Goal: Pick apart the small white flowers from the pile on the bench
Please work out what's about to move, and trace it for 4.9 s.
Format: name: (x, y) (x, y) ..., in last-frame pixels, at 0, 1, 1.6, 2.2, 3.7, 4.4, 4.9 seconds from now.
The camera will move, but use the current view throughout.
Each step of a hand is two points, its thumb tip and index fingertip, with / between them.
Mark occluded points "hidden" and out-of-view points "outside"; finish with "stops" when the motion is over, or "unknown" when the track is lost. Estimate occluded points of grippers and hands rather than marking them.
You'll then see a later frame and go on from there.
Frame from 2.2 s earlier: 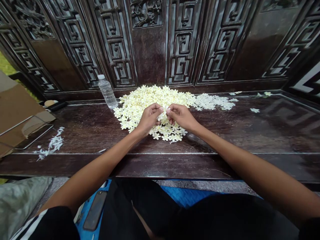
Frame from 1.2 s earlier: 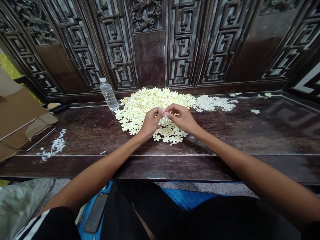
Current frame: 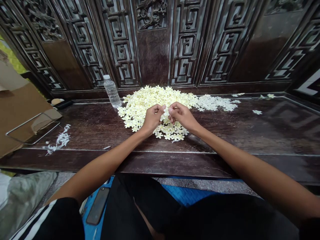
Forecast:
right hand: (168, 109)/(170, 111) (167, 108)/(171, 114) (181, 102)/(184, 103) (164, 112)/(168, 113) (167, 110)/(169, 113) (170, 105)/(172, 110) (172, 104)/(174, 112)

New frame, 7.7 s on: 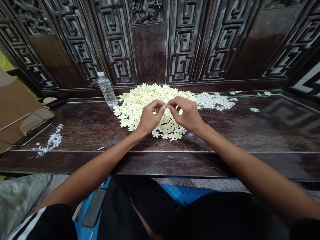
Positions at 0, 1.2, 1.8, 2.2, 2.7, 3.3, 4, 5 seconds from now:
small bunch of white flowers: (166, 105) (164, 107) (161, 105) (165, 107) (155, 115) (157, 117) (160, 117) (169, 107)
left hand: (167, 106)/(167, 108) (162, 108)/(161, 110) (160, 105)/(160, 108) (164, 108)/(163, 112) (152, 92)/(160, 100) (149, 93)/(164, 97) (151, 91)/(167, 95) (171, 107)/(167, 111)
right hand: (168, 107)/(167, 108) (175, 104)/(175, 105) (194, 95)/(196, 95) (163, 107)/(168, 111) (195, 97)/(204, 88) (157, 117)/(159, 117) (158, 115)/(163, 118) (167, 105)/(171, 111)

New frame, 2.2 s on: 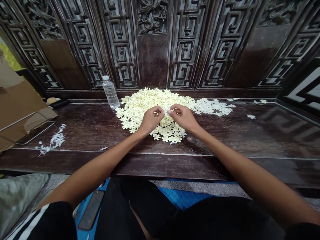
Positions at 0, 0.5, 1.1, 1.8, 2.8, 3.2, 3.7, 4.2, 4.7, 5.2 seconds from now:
small bunch of white flowers: (166, 111) (157, 119) (159, 121) (162, 120) (170, 112) (170, 111) (170, 112) (169, 110) (167, 112) (158, 114)
left hand: (166, 113)/(165, 116) (155, 97)/(162, 105) (152, 98)/(165, 102) (155, 97)/(169, 100) (173, 112)/(169, 115) (172, 113)/(168, 115) (172, 112)/(168, 114) (171, 111)/(167, 114) (169, 112)/(166, 115) (156, 106)/(153, 110)
right hand: (164, 111)/(169, 115) (195, 103)/(203, 95) (158, 121)/(161, 120) (160, 118)/(164, 122) (169, 110)/(172, 116) (169, 112)/(172, 117) (170, 112)/(171, 116) (168, 111)/(172, 114) (166, 110)/(172, 116) (168, 108)/(171, 113)

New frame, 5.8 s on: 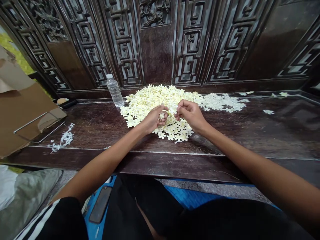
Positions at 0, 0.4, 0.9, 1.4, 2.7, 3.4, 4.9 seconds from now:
small bunch of white flowers: (162, 116) (173, 109) (170, 108) (171, 108) (167, 112) (165, 108) (164, 116)
left hand: (169, 105)/(168, 109) (176, 107)/(171, 111) (171, 103)/(166, 110) (171, 103)/(165, 114) (169, 101)/(166, 114) (165, 100)/(161, 113) (159, 96)/(169, 107)
right hand: (174, 108)/(178, 112) (175, 108)/(177, 111) (171, 108)/(175, 113) (173, 107)/(176, 116) (168, 113)/(170, 113) (175, 104)/(177, 102) (194, 96)/(195, 92)

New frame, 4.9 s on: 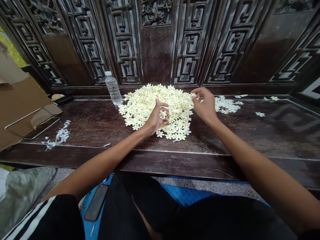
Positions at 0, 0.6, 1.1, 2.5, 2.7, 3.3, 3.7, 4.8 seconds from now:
small bunch of white flowers: (163, 115) (164, 117) (165, 116) (171, 107) (171, 107) (174, 109) (174, 108) (166, 109)
left hand: (158, 96)/(168, 106) (158, 98)/(171, 105) (159, 95)/(174, 101) (175, 105)/(172, 108) (174, 105)/(172, 110) (176, 107)/(175, 112) (176, 107)/(175, 110) (166, 107)/(165, 110)
right hand: (192, 97)/(193, 93) (167, 117)/(164, 114) (169, 113)/(169, 116) (171, 107)/(172, 107) (169, 109)/(174, 110) (172, 107)/(178, 113) (174, 106)/(179, 112) (175, 104)/(179, 112)

